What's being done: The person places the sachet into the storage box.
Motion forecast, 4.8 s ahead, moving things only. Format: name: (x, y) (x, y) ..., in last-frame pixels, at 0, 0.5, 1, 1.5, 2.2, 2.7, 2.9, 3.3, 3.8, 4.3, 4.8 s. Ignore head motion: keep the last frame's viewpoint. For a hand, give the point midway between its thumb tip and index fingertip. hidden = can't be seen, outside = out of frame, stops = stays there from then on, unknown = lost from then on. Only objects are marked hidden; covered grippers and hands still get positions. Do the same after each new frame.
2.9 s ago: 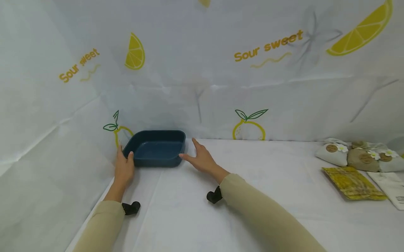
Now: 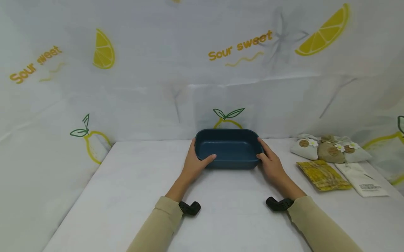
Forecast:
light gray cloth sachet: (306, 148) (306, 148) (306, 148) (306, 148) (306, 148) (306, 148) (306, 148) (301, 145) (297, 139) (278, 132) (254, 130)
right hand: (264, 145) (270, 145) (273, 139) (294, 131) (299, 135) (297, 140) (296, 143) (297, 145) (292, 138) (273, 130) (250, 129)

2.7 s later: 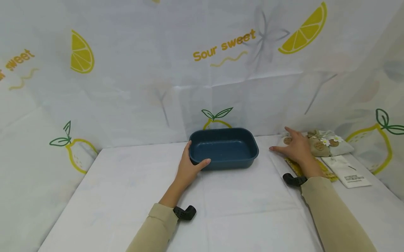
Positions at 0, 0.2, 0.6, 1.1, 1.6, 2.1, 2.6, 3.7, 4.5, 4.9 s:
light gray cloth sachet: (290, 143) (290, 143) (288, 142) (284, 137) (266, 131) (242, 130) (233, 141) (235, 147) stops
right hand: (285, 137) (284, 139) (285, 141) (280, 135) (261, 129) (239, 129) (231, 141) (234, 134) (286, 145) (302, 155)

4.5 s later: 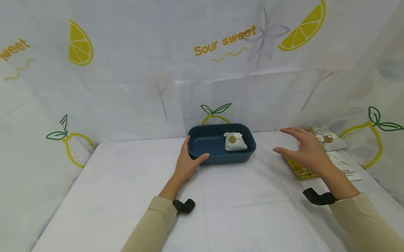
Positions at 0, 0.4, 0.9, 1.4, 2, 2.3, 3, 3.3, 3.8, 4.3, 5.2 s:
yellow patterned sachet packet: (300, 168) (300, 168) (300, 168) (298, 162) (298, 161) (292, 153) (242, 137) (221, 134) (209, 137) (209, 144) (214, 144)
right hand: (283, 141) (299, 151) (296, 158) (296, 160) (297, 159) (292, 151) (243, 133) (222, 131) (210, 134) (210, 143) (219, 137)

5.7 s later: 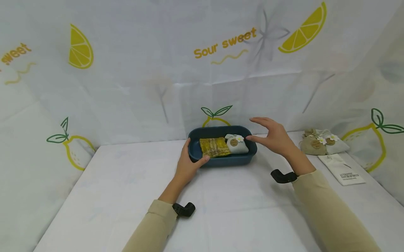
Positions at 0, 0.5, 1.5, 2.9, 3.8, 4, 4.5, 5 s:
tan burlap sachet: (313, 145) (313, 145) (313, 145) (300, 145) (282, 134) (271, 129) (241, 121) (219, 140)
right hand: (255, 129) (285, 126) (308, 133) (302, 145) (281, 133) (269, 127) (239, 120) (219, 138)

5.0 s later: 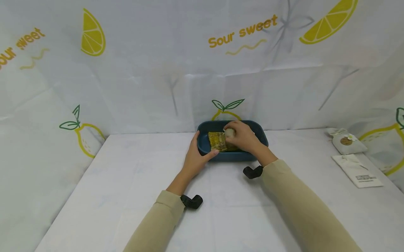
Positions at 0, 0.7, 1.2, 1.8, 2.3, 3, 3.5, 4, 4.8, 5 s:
light gray cloth sachet: (348, 143) (348, 143) (348, 143) (348, 143) (347, 138) (327, 139) (310, 140) (309, 143) (308, 134) (299, 131)
right hand: (230, 132) (239, 128) (290, 119) (337, 125) (343, 133) (326, 136) (307, 138) (305, 141) (307, 133) (298, 129)

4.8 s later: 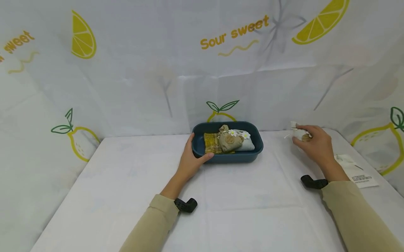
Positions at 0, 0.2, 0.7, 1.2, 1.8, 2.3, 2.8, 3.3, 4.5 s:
light gray cloth sachet: (302, 135) (293, 132) (261, 120) (218, 125) (201, 138) (206, 143) stops
white paper sachet packet: (356, 171) (356, 171) (356, 171) (356, 171) (356, 171) (356, 171) (356, 171) hidden (341, 163)
right hand: (302, 133) (293, 130) (261, 118) (219, 121) (203, 135) (206, 133) (266, 125) (324, 138) (344, 160)

